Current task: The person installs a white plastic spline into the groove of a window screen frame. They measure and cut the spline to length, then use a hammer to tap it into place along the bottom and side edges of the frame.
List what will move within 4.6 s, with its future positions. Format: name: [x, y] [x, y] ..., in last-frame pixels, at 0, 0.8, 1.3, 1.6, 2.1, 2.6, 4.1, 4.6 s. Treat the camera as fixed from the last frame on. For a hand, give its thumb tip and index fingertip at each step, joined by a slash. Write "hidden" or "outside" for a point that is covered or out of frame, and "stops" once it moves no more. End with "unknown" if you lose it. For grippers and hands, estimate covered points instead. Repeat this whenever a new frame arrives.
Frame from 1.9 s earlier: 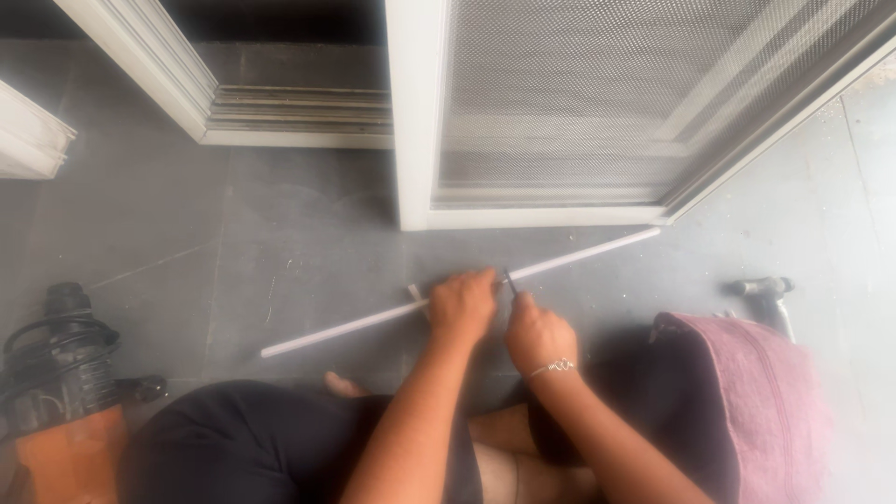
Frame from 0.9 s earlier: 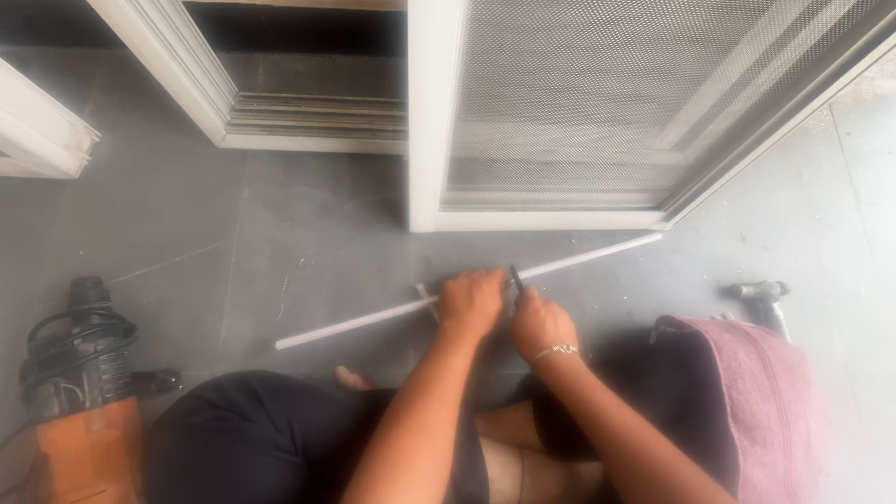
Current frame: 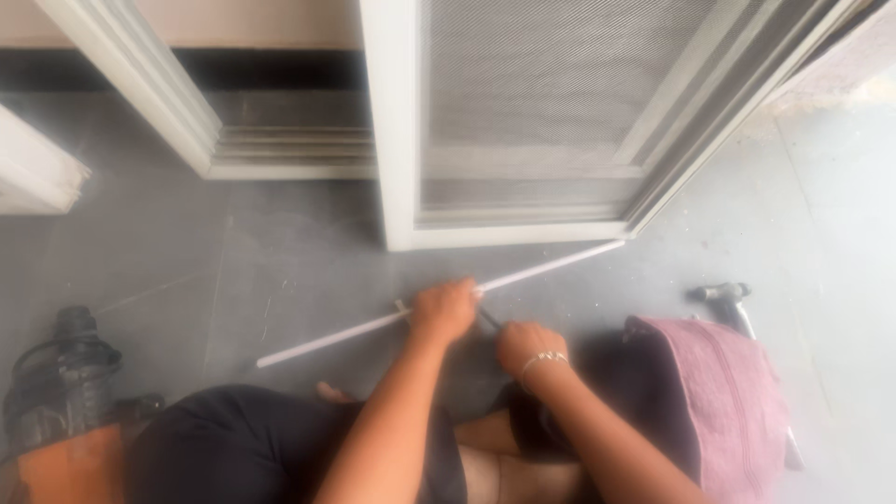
white plastic spline strip: [385, 321] [317, 313] [510, 239] [537, 235] [515, 232] [506, 236] [511, 236] [512, 230]
white plastic spline offcut: hidden [584, 292] [552, 324] stops
small dark blue cutting blade: [490, 319] [506, 352] stops
left hand: [477, 290]/[469, 291] [447, 275]/[446, 262] [440, 261]/[438, 251] [465, 253]/[463, 237] [405, 242]/[361, 227] [405, 240]/[362, 236] stops
right hand: [503, 333]/[512, 331] [476, 289]/[477, 281] [619, 243]/[591, 232] [633, 213]/[611, 217] [604, 222]/[592, 227] [600, 221]/[583, 229] [616, 227]/[622, 232] [721, 281]/[745, 282]

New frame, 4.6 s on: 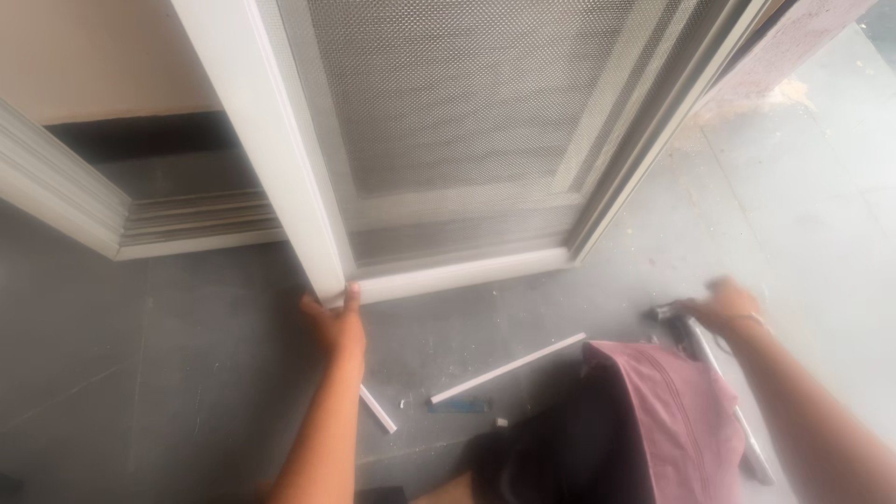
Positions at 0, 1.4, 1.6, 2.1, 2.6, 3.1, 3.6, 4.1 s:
hammer with metal handle: [697, 344] [635, 267] [640, 268] [633, 263] [594, 272] [523, 281] [451, 279] [441, 311]
left hand: [352, 288]/[308, 295] [466, 316]/[471, 262] [467, 317]/[470, 262] [471, 316]/[473, 259] [462, 298]/[466, 264] [382, 321]/[366, 283] [371, 338]/[367, 301] [337, 319]/[307, 295]
right hand: [669, 294]/[692, 291] [583, 249]/[590, 242] [584, 253]/[592, 247] [575, 243]/[569, 237] [536, 260]/[546, 252] [467, 270]/[480, 256] [401, 271]/[414, 259] [389, 316]/[400, 296]

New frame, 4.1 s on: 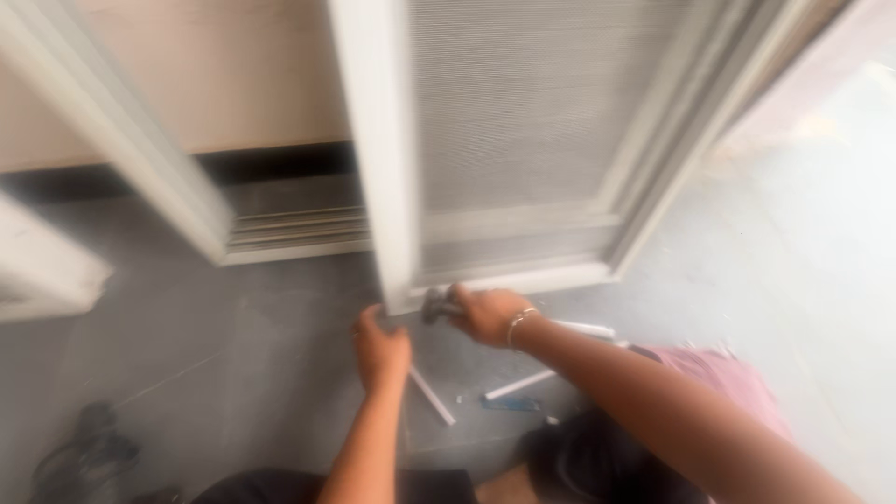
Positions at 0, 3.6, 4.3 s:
white plastic spline strip: [511, 277] hidden [530, 264]
hammer with metal handle: [497, 315] hidden [548, 332]
white mesh screen frame: [539, 140] hidden [480, 8]
right hand: [448, 321]/[456, 305] [877, 157]/[885, 148] [701, 17]/[723, 10]

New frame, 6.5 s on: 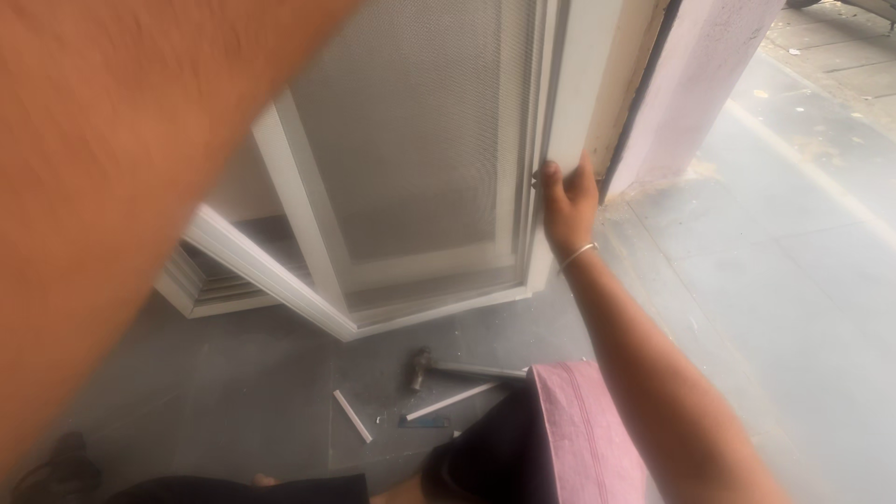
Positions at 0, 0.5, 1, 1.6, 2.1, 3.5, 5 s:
white mesh screen frame: [406, 147] [410, 158] [404, 227] stops
long white plastic spline strip: hidden hidden outside outside outside outside [545, 299]
left hand: [558, 103]/[591, 48] [290, 241]/[238, 203] [353, 283]/[310, 261] [551, 352]/[529, 314] [566, 368]/[549, 333] [388, 345]/[373, 325] [293, 360]/[301, 367]
right hand: [550, 162]/[556, 151] [560, 154]/[578, 150] [622, 306]/[648, 281] outside outside outside [542, 311]/[545, 312]

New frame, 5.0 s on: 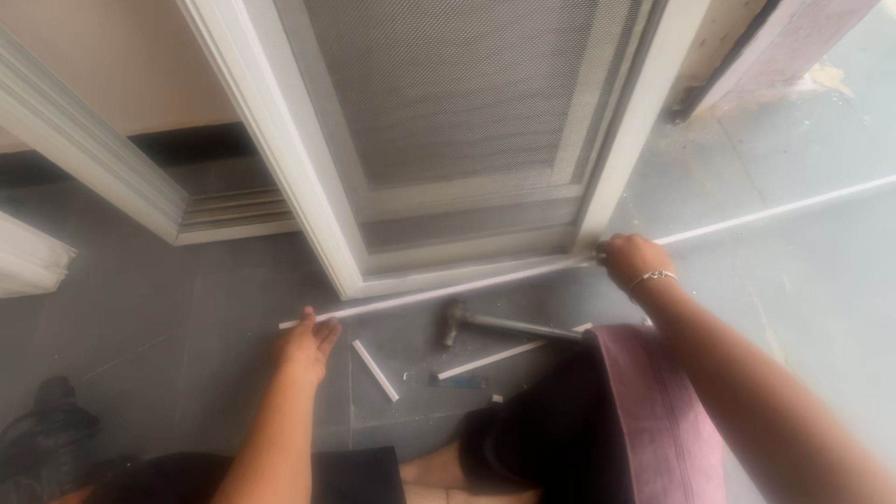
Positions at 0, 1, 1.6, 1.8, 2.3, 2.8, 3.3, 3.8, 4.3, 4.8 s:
small dark blue cutting blade: [462, 382] hidden [474, 308] [449, 291] [449, 291] [443, 293] [434, 289] [434, 287] [441, 284] [414, 271]
long white plastic spline strip: [623, 251] [552, 273] stops
left hand: [311, 301]/[320, 306] [395, 316]/[389, 296] [418, 295]/[411, 295] [425, 300]/[421, 299] [427, 299]/[424, 295] [415, 281]/[421, 287] [409, 284]/[401, 286] [422, 277]/[418, 297] [323, 330]/[252, 314] [383, 316]/[370, 288]
right hand: [606, 259]/[608, 259] [479, 378]/[469, 362] [480, 320]/[478, 308] [473, 315]/[470, 303] [472, 330]/[468, 308] [465, 323]/[463, 308] [459, 321]/[455, 308] [451, 318]/[450, 303] [462, 312]/[457, 289] [424, 268]/[418, 266]

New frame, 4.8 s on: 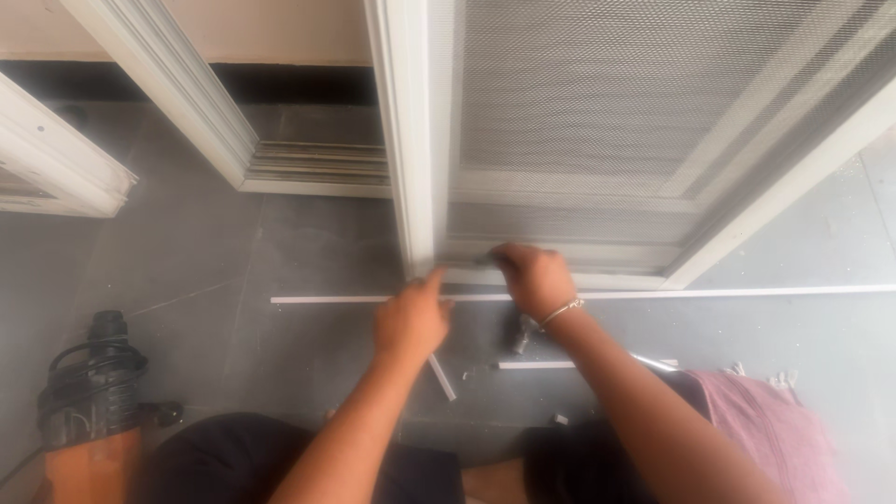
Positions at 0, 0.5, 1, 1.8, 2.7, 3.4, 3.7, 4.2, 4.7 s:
small dark blue cutting blade: [484, 259] [480, 262] [487, 259] [569, 263] [634, 265] [647, 261] [646, 262] [642, 260] [548, 255]
left hand: [447, 303]/[436, 269] [467, 304]/[452, 269] [463, 302]/[453, 267] [449, 313]/[448, 264] [448, 315]/[441, 264] [456, 303]/[448, 266] [455, 301]/[446, 265] stops
right hand: [500, 260]/[493, 255] [499, 253]/[492, 255] [511, 249]/[505, 250] [583, 257]/[573, 257] [649, 261]/[639, 262] [653, 259]/[644, 261] [650, 263]/[638, 267] [648, 262]/[641, 266] [557, 253]/[550, 255]

